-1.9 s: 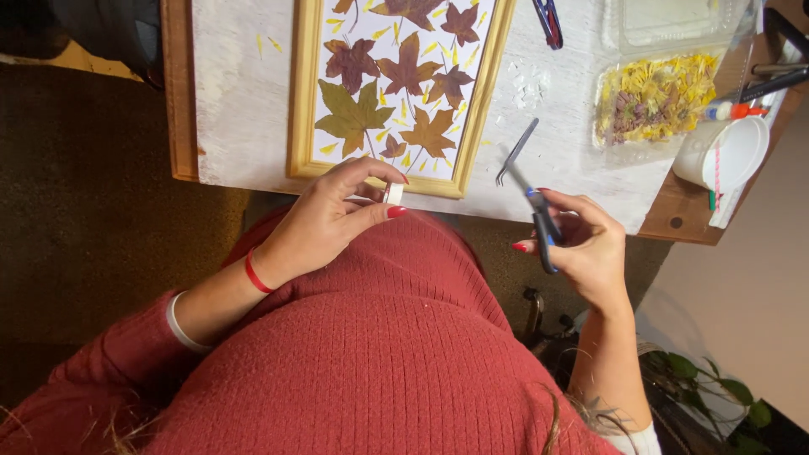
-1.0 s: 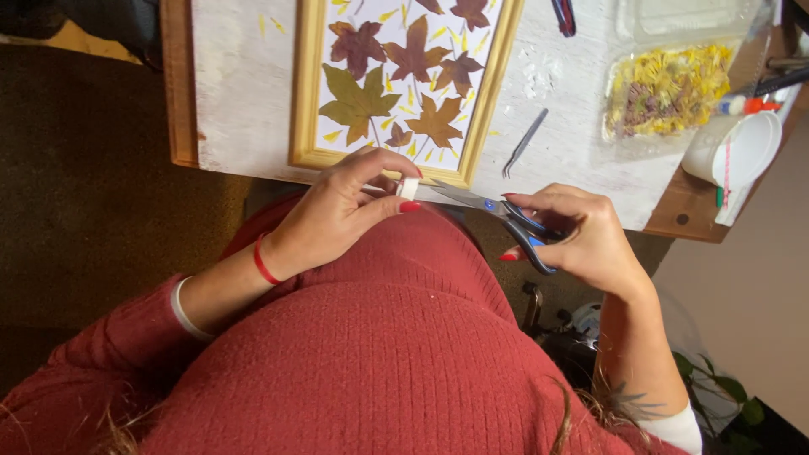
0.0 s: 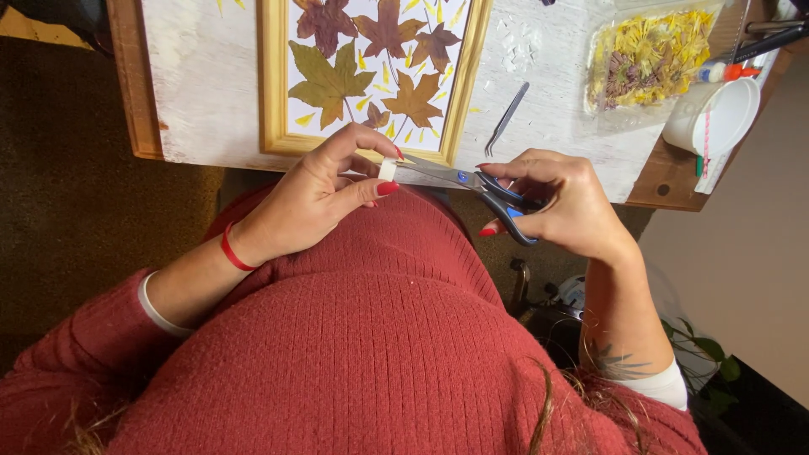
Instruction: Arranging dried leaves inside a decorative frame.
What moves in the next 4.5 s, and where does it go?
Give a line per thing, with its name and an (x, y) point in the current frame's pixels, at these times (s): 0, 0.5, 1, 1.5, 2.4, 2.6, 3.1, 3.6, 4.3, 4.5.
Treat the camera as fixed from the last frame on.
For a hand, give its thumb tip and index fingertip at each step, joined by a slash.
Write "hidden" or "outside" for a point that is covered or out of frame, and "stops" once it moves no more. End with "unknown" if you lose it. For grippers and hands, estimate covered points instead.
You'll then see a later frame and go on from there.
blue and black handled scissors: (473, 182) (474, 182) (475, 182) (474, 179) (464, 177) (466, 176) (462, 175) (518, 141) (564, 138) (568, 138)
small roll of white tape: (387, 169) (386, 172) (385, 167) (386, 170) (387, 176) (387, 175) (387, 170) (274, 99) hidden hidden
left hand: (387, 189)/(394, 160) (387, 191)/(395, 161) (385, 183)/(399, 154) (381, 186)/(398, 159) (386, 189)/(400, 162) (388, 188)/(400, 163) (379, 186)/(399, 155) (280, 121)/(267, 47) (229, 93)/(234, 75) (236, 73)/(251, 48)
right hand: (494, 224)/(486, 169) (500, 223)/(488, 169) (511, 223)/(494, 166) (505, 218)/(493, 162) (500, 220)/(483, 158) (506, 222)/(485, 159) (496, 212)/(477, 161) (496, 180)/(521, 136) (549, 175)/(575, 153) (560, 163)/(579, 148)

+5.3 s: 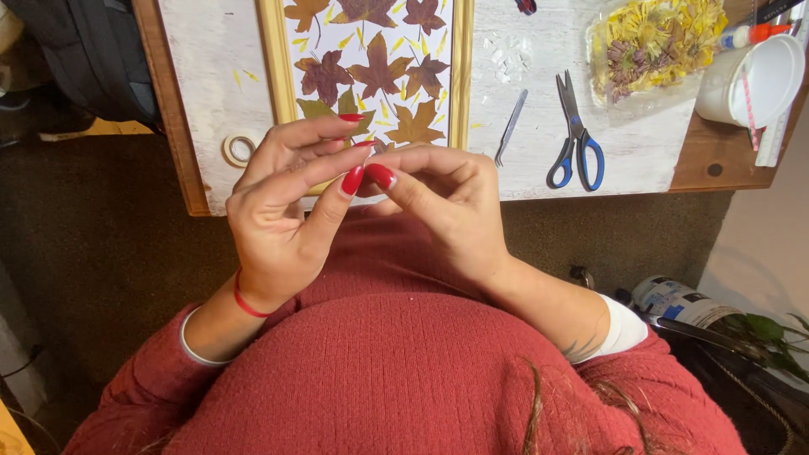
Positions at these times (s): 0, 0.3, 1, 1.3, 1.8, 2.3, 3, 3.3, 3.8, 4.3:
tiny piece of tape: (365, 164) (366, 166) (364, 164) (364, 162) (360, 165) (371, 162) (377, 172) stops
left hand: (357, 175)/(363, 153) (357, 175)/(363, 153) (356, 177)/(362, 155) (354, 174)/(365, 161) (349, 174)/(364, 159) (349, 174)/(363, 153) (315, 164)/(355, 164) (314, 164)/(362, 168) (312, 166)/(372, 166) (316, 171)/(371, 181)
right hand: (387, 175)/(371, 168) (392, 170)/(373, 165) (388, 171)/(371, 167) (385, 170)/(371, 167) (384, 177)/(370, 163) (390, 177)/(392, 161) (396, 168)/(401, 131) (399, 173)/(396, 134) (393, 180)/(394, 143) (395, 183)/(398, 155)

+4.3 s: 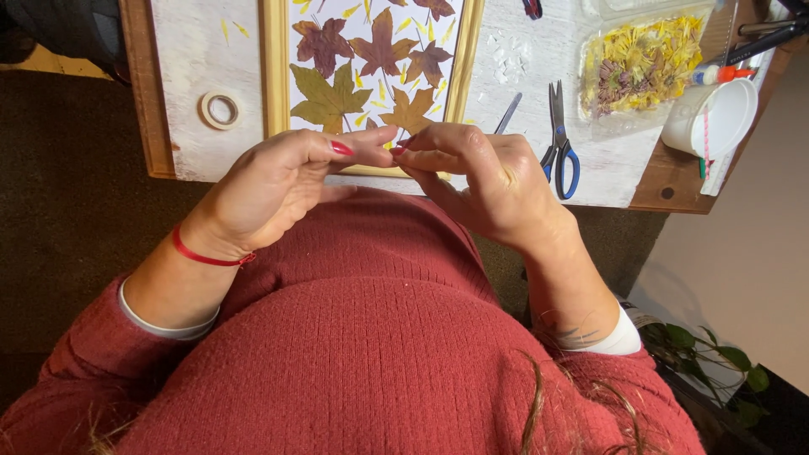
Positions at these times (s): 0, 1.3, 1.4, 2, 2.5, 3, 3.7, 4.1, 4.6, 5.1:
curved metal tweezers: (507, 115) (507, 115) (507, 115) (520, 121) (524, 99) (469, 109) (482, 104) (451, 90) (364, 15) (311, 37)
tiny piece of tape: (394, 155) hidden hidden hidden hidden (373, 124) (382, 119) (369, 116) (327, 100) (287, 85)
left hand: (330, 142)/(387, 161) (327, 129)/(377, 123) (328, 130)/(377, 123) (325, 159)/(361, 138) (272, 102)/(346, 96) (294, 123)/(363, 105) (298, 129)/(371, 116) (292, 125)/(357, 103) (237, 124)/(290, 96) (214, 117)/(280, 85)
right hand: (413, 166)/(429, 137) (533, 136)/(533, 129) (527, 126)/(532, 121) (522, 127)/(528, 132) (501, 108)/(514, 78) (434, 116)/(444, 95) (445, 109)/(457, 91) (427, 94)/(439, 83) (370, 34)/(377, 26) (331, 70)/(331, 44)

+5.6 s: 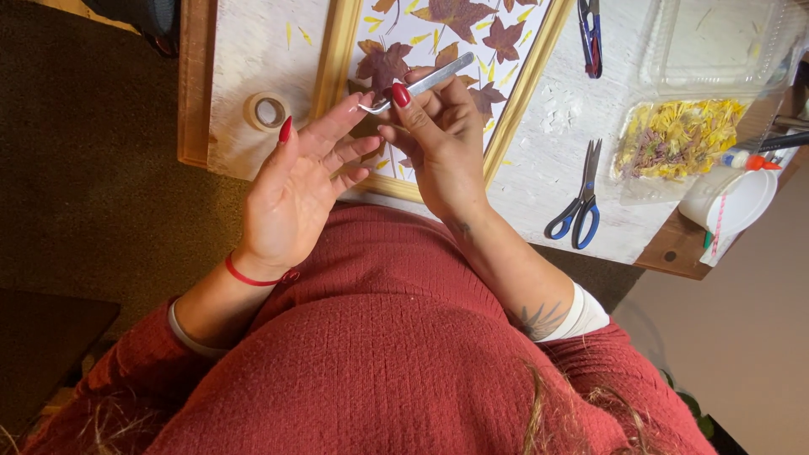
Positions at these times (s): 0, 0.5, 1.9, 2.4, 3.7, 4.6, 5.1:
curved metal tweezers: (420, 86) (416, 87) (400, 35) (400, 37) (407, 36) (399, 39) (400, 40)
left hand: (286, 126)/(355, 100) (295, 135)/(355, 99) (359, 143)/(360, 96) (374, 157)/(365, 94) (369, 149)/(348, 94) (379, 156)/(359, 86) (380, 156)/(354, 85)
right hand: (407, 98)/(412, 75) (404, 98)/(407, 82) (384, 43)/(395, 33) stops

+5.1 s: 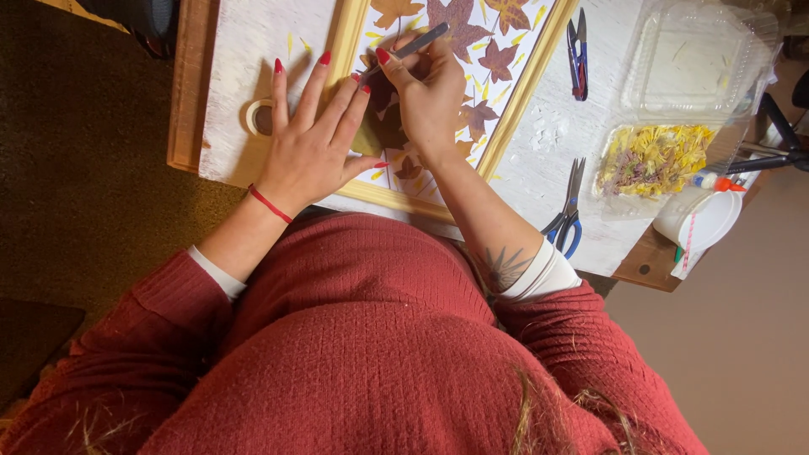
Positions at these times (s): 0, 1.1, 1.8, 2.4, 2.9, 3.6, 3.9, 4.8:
curved metal tweezers: (404, 52) (402, 53) (576, 111) (544, 185) (528, 180) (526, 183) (528, 179) (531, 156)
left hand: (381, 164)/(358, 94) (386, 164)/(355, 95) (392, 185)/(385, 119) (469, 227)/(503, 182) (465, 223)/(501, 179) (469, 225)/(501, 178) (470, 225)/(499, 178) (461, 232)/(493, 179)
right hand: (390, 59)/(399, 50) (385, 59)/(395, 48) (569, 113)/(575, 104) (533, 183)/(544, 179) (517, 177)/(526, 173) (515, 179)/(526, 176) (518, 176)/(527, 172) (518, 158)/(527, 148)

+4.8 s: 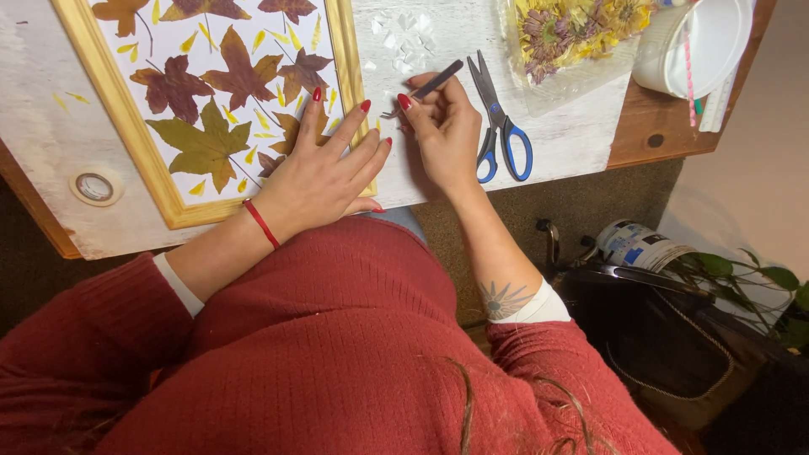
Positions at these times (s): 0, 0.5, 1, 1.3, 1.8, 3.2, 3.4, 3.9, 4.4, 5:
curved metal tweezers: (423, 91) (411, 88) (424, 98) (419, 103) (423, 90) (425, 85) (431, 82) (400, 73) (405, 85) (401, 127)
left hand: (378, 214)/(384, 141) (380, 214)/(378, 146) (379, 209)/(377, 141) (378, 205)/(376, 139) (379, 205)/(376, 142) (379, 197)/(367, 147) (380, 201)/(368, 152) (386, 208)/(373, 151) (385, 207)/(370, 154) (342, 189)/(311, 167)
right hand: (408, 101)/(413, 84) (395, 104)/(400, 86) (405, 108)/(415, 96) (399, 114)/(409, 100) (404, 102)/(412, 89) (404, 97)/(411, 86) (414, 93)/(420, 81) (391, 92)/(395, 81) (396, 101)/(398, 89) (393, 130)/(390, 119)

